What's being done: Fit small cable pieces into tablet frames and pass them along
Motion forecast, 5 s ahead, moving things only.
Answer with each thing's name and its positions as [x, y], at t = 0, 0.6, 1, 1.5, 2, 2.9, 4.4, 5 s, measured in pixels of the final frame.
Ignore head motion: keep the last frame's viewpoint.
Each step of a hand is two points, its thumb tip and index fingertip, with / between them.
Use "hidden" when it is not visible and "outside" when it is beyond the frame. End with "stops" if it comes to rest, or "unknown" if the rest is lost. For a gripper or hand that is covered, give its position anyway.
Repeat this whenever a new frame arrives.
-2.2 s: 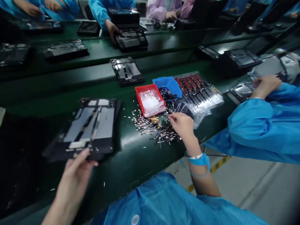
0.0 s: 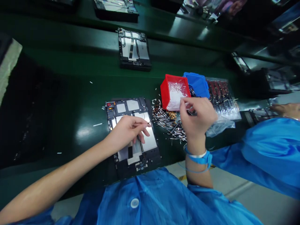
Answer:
black tablet frame with silver panels: [133, 136] [133, 136] [133, 136] [133, 136] [133, 136] [133, 136] [132, 134] [123, 64]
thin black cable piece: [148, 123] [133, 131] [112, 136] [113, 134] [114, 132] [115, 126] [115, 130] hidden
left hand: [148, 126]/[151, 131] [111, 133]/[117, 134] [101, 155]/[107, 141] [104, 154]/[113, 143] [99, 151]/[111, 141] [114, 154]/[118, 137] [107, 157]/[106, 138] [112, 78]/[111, 64]
right hand: [179, 104]/[173, 104] [135, 126]/[133, 130] [113, 128]/[114, 127] [115, 127]/[115, 124] [115, 125]/[117, 124] [118, 123]/[117, 124] [148, 138]/[151, 130] [187, 128]/[182, 129]

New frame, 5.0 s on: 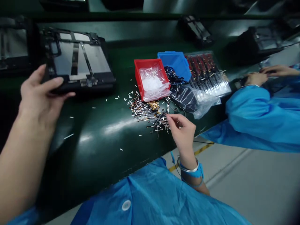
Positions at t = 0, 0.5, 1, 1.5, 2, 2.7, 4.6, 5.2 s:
black tablet frame with silver panels: [77, 59] [74, 42] stops
black tablet frame with silver panels: hidden hidden hidden hidden hidden hidden [31, 139] [101, 143]
thin black cable piece: hidden [166, 108] [134, 124] [125, 124] [125, 120] [120, 122] [138, 98] [70, 151]
left hand: [66, 80]/[58, 62] [61, 67]/[45, 52] [136, 132]/[140, 122] [128, 125]/[131, 122] [126, 124]/[131, 122] [124, 124]/[130, 110] outside [66, 174]/[66, 165]
right hand: [167, 116]/[163, 118] [169, 106]/[169, 107] [134, 124]/[138, 125] [132, 120]/[130, 122] [131, 119]/[128, 122] [126, 121]/[123, 126] [133, 105]/[134, 96] [75, 148]/[75, 142]

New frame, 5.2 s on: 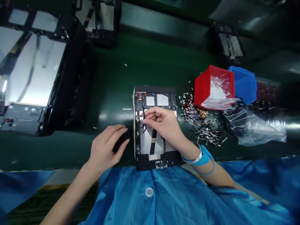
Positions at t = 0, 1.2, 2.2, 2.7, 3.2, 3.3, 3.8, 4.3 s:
black tablet frame with silver panels: [156, 128] [156, 128] [156, 128] [157, 125] [171, 61] [175, 45] [159, 20] [159, 20]
left hand: [126, 138]/[129, 131] [141, 147]/[144, 130] [144, 148]/[147, 133] [161, 166]/[168, 148] [157, 87]/[167, 80] [159, 66]/[169, 56] [173, 83]/[179, 65] [208, 124]/[208, 124]
right hand: [142, 121]/[142, 116] [145, 115]/[145, 116] [146, 110]/[146, 113] [173, 114]/[168, 112] [230, 127]/[225, 126] [223, 128]/[219, 127] [219, 128]/[216, 128] [218, 135]/[216, 137]

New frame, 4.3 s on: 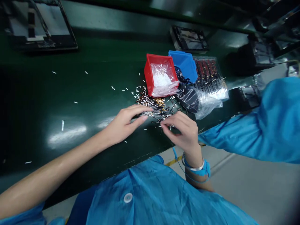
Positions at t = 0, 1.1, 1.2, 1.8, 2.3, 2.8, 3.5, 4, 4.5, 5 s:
black tablet frame with silver panels: outside outside outside outside outside outside outside outside outside [108, 128]
thin black cable piece: [160, 124] [141, 112] [141, 112] [141, 108] [135, 106] [132, 101] [142, 98] [146, 98] [146, 101] [86, 132]
left hand: [149, 116]/[153, 115] [142, 115]/[144, 122] [141, 117]/[145, 123] [143, 111]/[144, 112] [137, 108]/[140, 111] [134, 104]/[137, 104] unknown
right hand: [164, 122]/[161, 126] [144, 116]/[138, 116] [143, 115]/[139, 116] [144, 99]/[139, 103] [136, 106]/[132, 108] [167, 81]/[161, 74] [145, 99]/[141, 100] [149, 95]/[145, 99] [142, 102]/[146, 99] [81, 128]/[81, 121]

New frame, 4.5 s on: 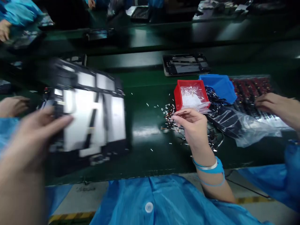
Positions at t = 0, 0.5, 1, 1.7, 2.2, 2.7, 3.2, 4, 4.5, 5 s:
black tablet frame with silver panels: [89, 116] [140, 134] [140, 134] [140, 134] [140, 134] [140, 134] [126, 122] [117, 84] [87, 68] [87, 68]
black tablet frame with silver panels: [186, 64] [186, 64] [186, 64] [186, 64] [186, 64] [186, 64] [186, 64] [186, 64] [170, 65] [159, 66]
thin black cable piece: [174, 117] [127, 133] [126, 131] [127, 131] [127, 126] [127, 123] hidden hidden hidden hidden
left hand: [96, 120]/[92, 116] [110, 139]/[111, 135] [120, 150]/[122, 138] [124, 151]/[127, 138] [122, 150]/[129, 137] [127, 142]/[130, 129] [142, 146]/[151, 134] [130, 103]/[139, 93] unknown
right hand: [170, 117]/[174, 115] [125, 130]/[126, 125] [126, 126]/[126, 125] [128, 124]/[128, 124] [129, 123]/[128, 124] [130, 118]/[124, 108] [205, 119]/[204, 116] [206, 124]/[205, 121] [213, 125]/[210, 122] [206, 129]/[201, 128]

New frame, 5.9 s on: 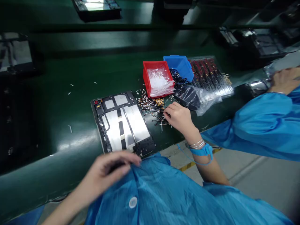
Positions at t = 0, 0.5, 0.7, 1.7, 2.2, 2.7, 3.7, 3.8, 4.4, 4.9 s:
black tablet frame with silver panels: [123, 125] [129, 135] [126, 132] stops
thin black cable piece: [163, 114] [153, 113] [133, 116] [131, 108] [132, 112] [125, 107] [108, 132] [108, 130] [110, 129] [109, 127]
left hand: [132, 163]/[139, 159] [121, 101]/[122, 98] [132, 109]/[132, 118] [130, 113]/[131, 117] [129, 113]/[133, 113] [126, 107]/[126, 110] [99, 151]/[104, 140] [99, 150]/[105, 141] [100, 151]/[107, 141] [108, 154]/[113, 138]
right hand: [165, 111]/[164, 116] [157, 111]/[155, 116] [141, 113]/[139, 118] [138, 105]/[133, 106] [129, 113]/[127, 112] [145, 90]/[139, 86] [107, 125]/[105, 124] [106, 123]/[106, 125] [127, 97]/[122, 90] [107, 116]/[110, 117]

